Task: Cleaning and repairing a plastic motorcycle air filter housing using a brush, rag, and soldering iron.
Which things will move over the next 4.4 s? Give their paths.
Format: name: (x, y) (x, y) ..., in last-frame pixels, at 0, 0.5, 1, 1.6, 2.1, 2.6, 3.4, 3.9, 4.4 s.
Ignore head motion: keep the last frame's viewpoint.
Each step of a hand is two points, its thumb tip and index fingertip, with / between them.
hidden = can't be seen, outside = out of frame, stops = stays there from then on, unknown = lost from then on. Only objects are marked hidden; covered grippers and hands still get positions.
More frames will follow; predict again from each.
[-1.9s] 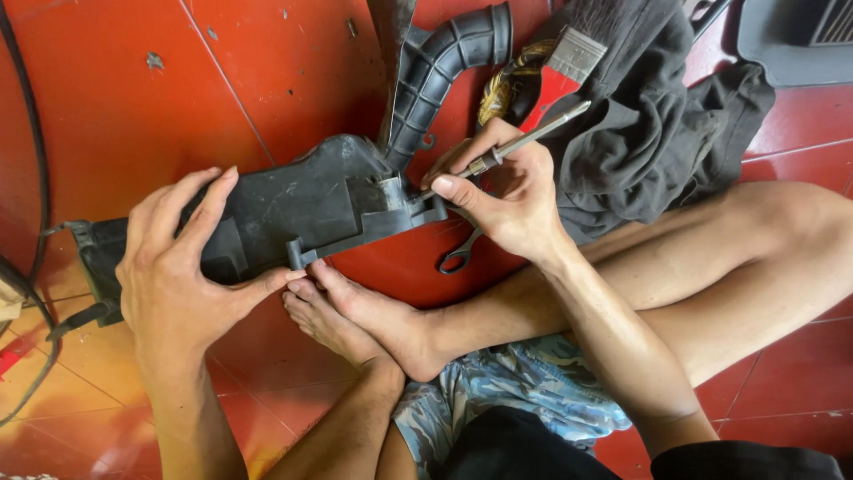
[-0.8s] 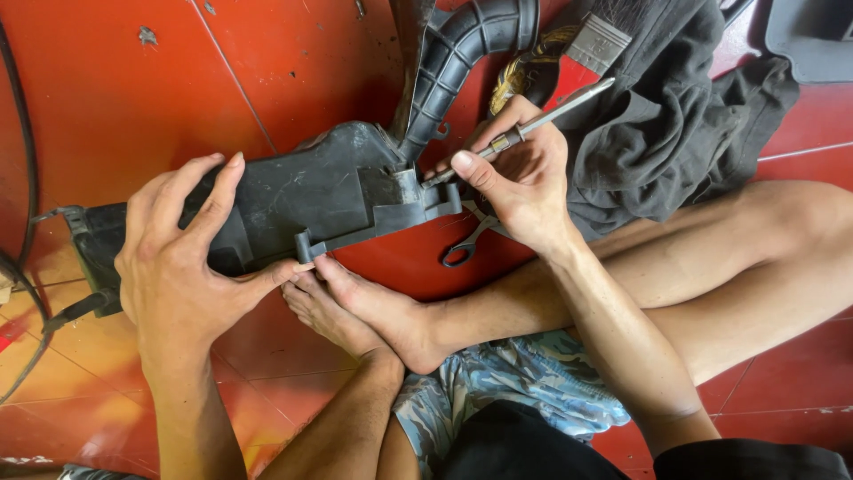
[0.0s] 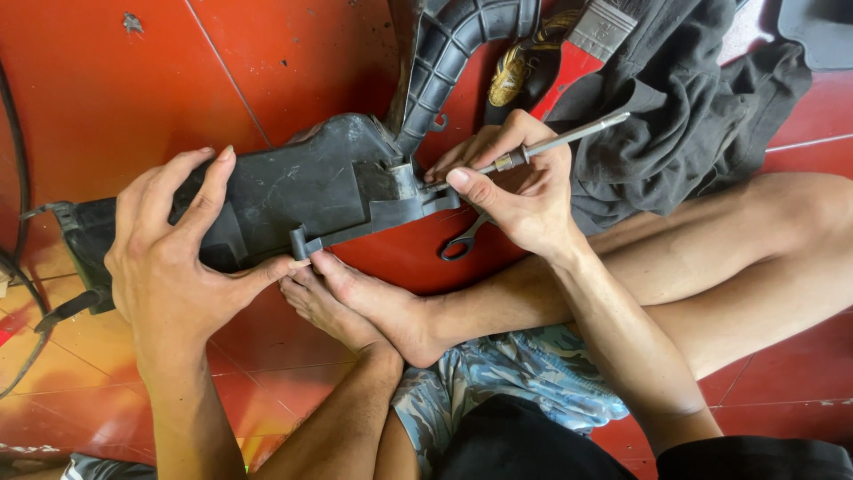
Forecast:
metal screwdriver shaft: (525, 152) (535, 169) (535, 179) (536, 174) (537, 200) (538, 174) (525, 146) (505, 110) (501, 110)
right hand: (456, 177)/(483, 166) (460, 181)/(487, 179) (456, 198)/(486, 185) (455, 187)/(485, 181) (445, 211)/(472, 199) (446, 200)/(478, 194) (450, 182)/(472, 160) (449, 172)/(468, 147) (448, 174)/(464, 150)

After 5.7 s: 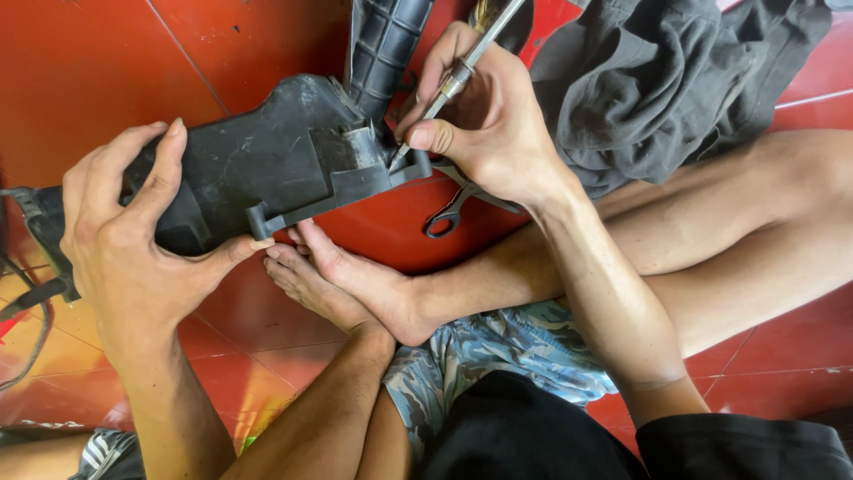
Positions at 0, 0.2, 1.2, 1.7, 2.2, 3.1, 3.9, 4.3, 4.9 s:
black plastic air filter housing: (237, 171) (238, 171) (238, 168) (238, 169) (238, 167) (239, 169) (235, 180) (234, 194) (198, 225)
metal screwdriver shaft: (467, 67) (464, 65) (459, 59) (463, 56) (461, 54) (459, 57) (442, 58) (444, 83) (504, 116)
left hand: (265, 239)/(182, 131) (268, 234)/(184, 126) (264, 233)/(180, 131) (267, 234)/(183, 134) (264, 233)/(183, 131) (267, 233)/(182, 135) (269, 240)/(180, 139) (266, 248)/(179, 157) (251, 273)/(141, 172)
right hand: (407, 139)/(431, 98) (408, 140)/(430, 84) (412, 128)/(434, 82) (410, 123)/(435, 73) (408, 124)/(436, 78) (410, 134)/(436, 84) (395, 142)/(426, 100) (393, 146)/(428, 112) (415, 141)/(455, 120)

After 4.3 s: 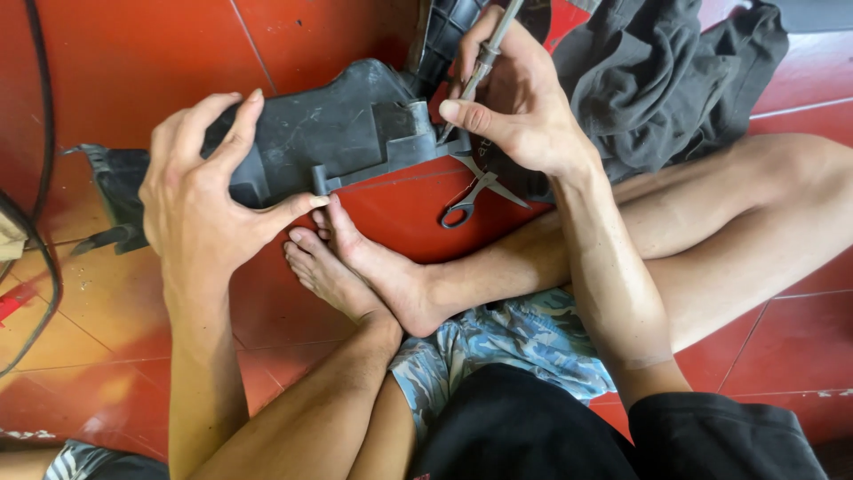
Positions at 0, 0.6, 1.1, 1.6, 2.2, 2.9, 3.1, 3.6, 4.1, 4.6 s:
black plastic air filter housing: (296, 144) (258, 173) (270, 163) (270, 157) (260, 149) (260, 149) (260, 149) (264, 154) stops
metal screwdriver shaft: (489, 49) (532, 85) (519, 168) (513, 167) (507, 150) (490, 147) (475, 148) (488, 154) (490, 144) (477, 147)
left hand: (313, 199)/(259, 103) (303, 213)/(227, 112) (315, 208)/(247, 111) (320, 209)/(255, 112) (309, 194)/(249, 108) (302, 189)/(248, 119) (302, 190)/(250, 122) (303, 194)/(252, 129) (299, 193)/(247, 133) (304, 192)/(248, 119)
right hand: (441, 103)/(473, 74) (460, 98)/(496, 78) (468, 144)/(504, 144) (473, 148)/(510, 150) (461, 123)/(507, 126) (437, 119)/(492, 121) (426, 127)/(472, 123) (438, 124)/(490, 122) (438, 119)/(485, 116) (423, 129)/(470, 119)

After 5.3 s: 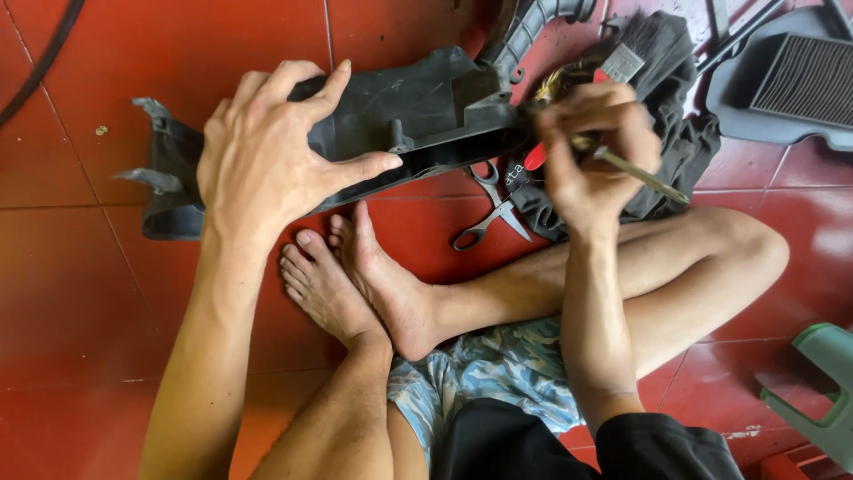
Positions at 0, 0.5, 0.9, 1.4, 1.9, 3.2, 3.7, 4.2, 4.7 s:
black plastic air filter housing: (357, 127) (358, 130) (351, 143) (347, 131) (358, 129) (362, 126) stops
metal screwdriver shaft: (606, 155) (722, 12) stops
red-handled paintbrush: (606, 80) (606, 80) (632, 71) (564, 118) (584, 106) (523, 147) (516, 167) (540, 152) (572, 118)
left hand: (391, 172)/(338, 73) (396, 184)/(337, 77) (400, 190)/(312, 71) (401, 184)/(316, 62) (401, 175)/(323, 63) (478, 147)/(466, 150) (490, 204)/(467, 144) (505, 190)/(499, 121) (430, 106)/(379, 28)
right hand: (547, 100)/(583, 107) (552, 144)/(580, 142) (643, 126)/(649, 126) (648, 119)/(662, 110) (693, 93)/(700, 84) (615, 140)/(614, 114) (612, 121)/(612, 106) (542, 158)/(556, 137) (538, 119)/(560, 106)

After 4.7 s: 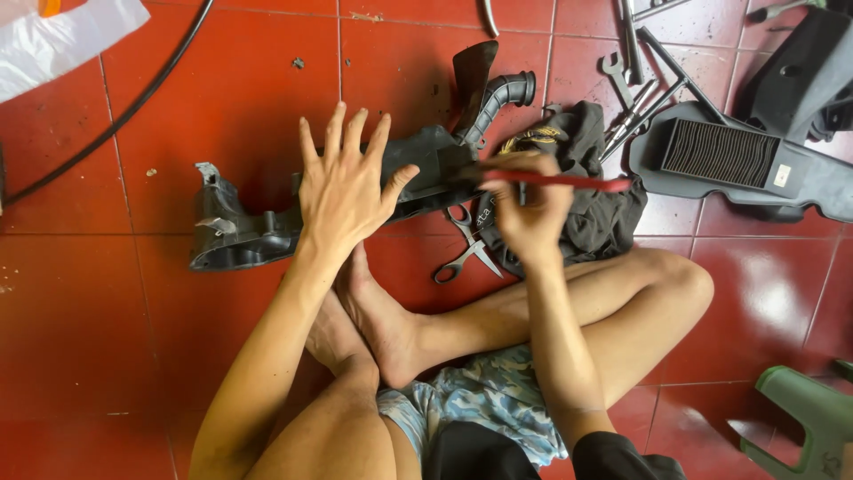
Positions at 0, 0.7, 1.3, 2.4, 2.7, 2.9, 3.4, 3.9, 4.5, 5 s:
black plastic air filter housing: (367, 183) (375, 190) (387, 186) (415, 178) (383, 169) (378, 181) (370, 155) (371, 140) stops
red-handled paintbrush: (513, 176) (558, 139) (531, 130) (596, 91) (595, 117) (609, 113) (575, 104) (564, 105) (545, 121) (569, 108)
left hand: (413, 168)/(380, 118) (413, 166)/(380, 126) (423, 180)/(389, 135) (414, 229)/(396, 141) (387, 204)/(356, 126) (375, 235)/(337, 152) (349, 212)/(358, 131) (351, 193)/(357, 122) (354, 185)/(360, 107) (355, 182)/(363, 106)
right hand: (489, 176)/(501, 167) (530, 145)/(538, 135) (503, 150)/(510, 140) (578, 97)/(586, 83) (578, 122)/(588, 107) (585, 120)/(594, 107) (558, 109)/(559, 95) (552, 107)/(549, 101) (522, 128)/(524, 124) (549, 112)/(549, 108)

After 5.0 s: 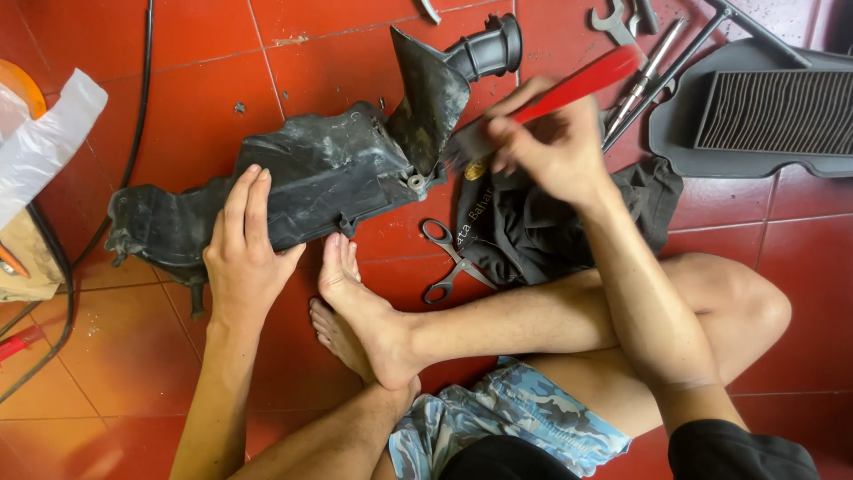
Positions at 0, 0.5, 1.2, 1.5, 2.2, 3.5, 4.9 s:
black plastic air filter housing: (307, 184) (304, 185) (303, 183) (300, 180) (304, 177) (303, 191) (322, 174)
red-handled paintbrush: (520, 116) (498, 137) (483, 134) (487, 130) (528, 95) (536, 78) (455, 149)
left hand: (302, 235)/(265, 174) (297, 240)/(264, 177) (297, 238)/(263, 174) (296, 238)/(260, 169) (293, 229)/(262, 169) (351, 247)/(343, 171) (392, 238)/(325, 188)
right hand: (493, 128)/(493, 121) (478, 151)/(478, 146) (469, 147)/(465, 135) (468, 141)/(466, 128) (510, 110)/(510, 93) (532, 82)/(534, 71) (444, 161)/(439, 148)

